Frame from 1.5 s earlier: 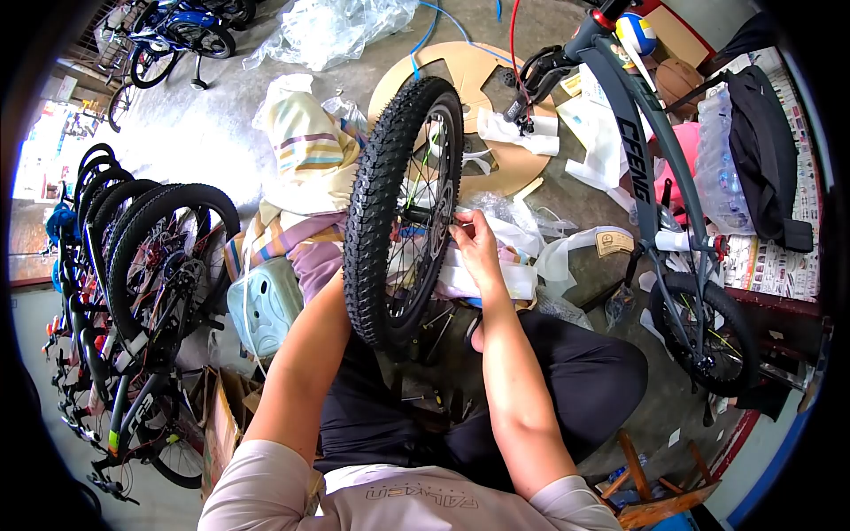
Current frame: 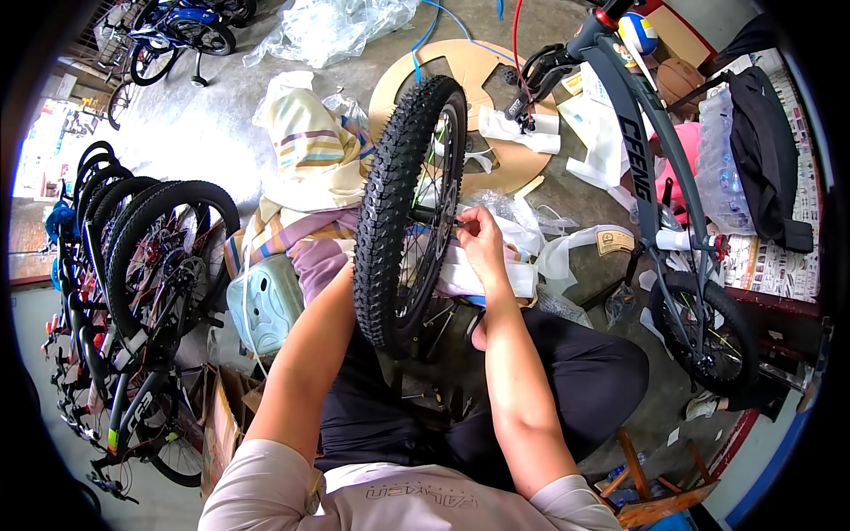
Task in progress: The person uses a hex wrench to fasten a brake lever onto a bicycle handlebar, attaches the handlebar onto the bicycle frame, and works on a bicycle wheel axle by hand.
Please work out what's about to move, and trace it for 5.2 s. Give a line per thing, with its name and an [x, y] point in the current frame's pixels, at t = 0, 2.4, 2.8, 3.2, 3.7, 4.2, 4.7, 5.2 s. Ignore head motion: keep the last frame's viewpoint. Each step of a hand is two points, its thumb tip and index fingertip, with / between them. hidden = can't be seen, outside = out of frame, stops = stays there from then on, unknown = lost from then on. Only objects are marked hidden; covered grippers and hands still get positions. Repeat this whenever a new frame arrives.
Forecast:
black bicycle wheel with knobby tire: [410, 214] [473, 230] stops
black quick-release axle skewer: [454, 222] [429, 222] stops
right hand: [455, 232]/[460, 222] [503, 227]/[490, 225] [505, 234]/[492, 232] [486, 246]/[476, 235] [500, 243]/[488, 233] stops

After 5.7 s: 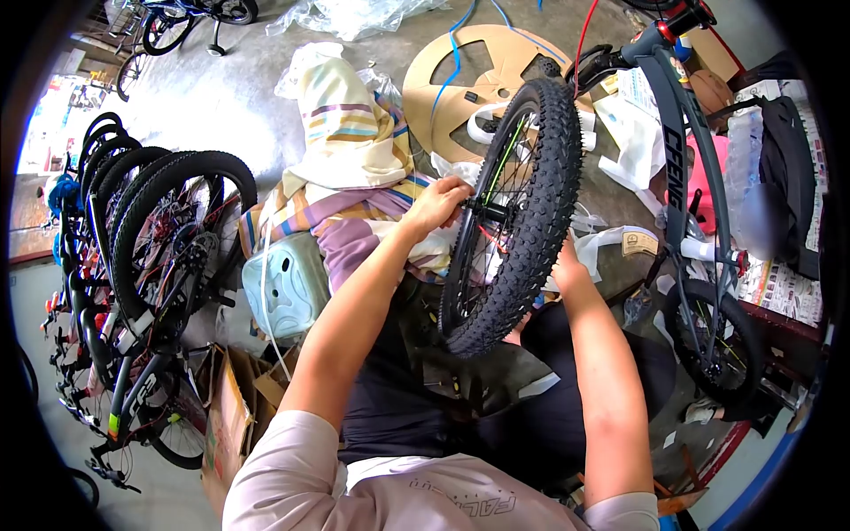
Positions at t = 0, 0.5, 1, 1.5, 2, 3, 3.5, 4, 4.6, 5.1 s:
left hand: [465, 184]/[470, 196] [466, 185]/[467, 197] [475, 188]/[465, 204] [468, 191]/[467, 180] [462, 182]/[465, 177] [469, 190]/[466, 193] [471, 203]/[471, 196] [456, 197]/[460, 181] [470, 188]/[467, 196] [474, 182]/[474, 198]
right hand: [540, 235]/[532, 226] [534, 240]/[527, 223] [546, 216]/[534, 215] [527, 251]/[525, 230] [527, 233]/[525, 230] [537, 228]/[531, 229] [540, 238]/[534, 236] [533, 249]/[530, 226] [544, 213]/[532, 211] [524, 236]/[516, 228]

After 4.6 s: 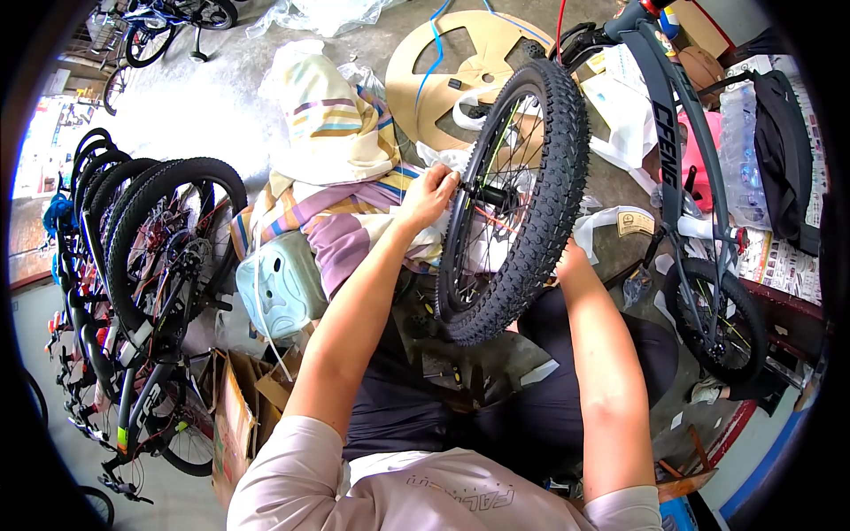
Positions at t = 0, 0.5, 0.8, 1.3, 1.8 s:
black bicycle wheel with knobby tire: [513, 200] [510, 202] [510, 200] [512, 201] [495, 192]
left hand: [456, 175]/[454, 184] [459, 169]/[461, 185] [459, 168]/[466, 187] [469, 179]/[467, 189] [483, 71]/[470, 98]
right hand: [535, 197]/[522, 195] [515, 221]/[506, 213] [519, 216]/[510, 207] [522, 215]/[511, 210] [508, 213]/[510, 213]

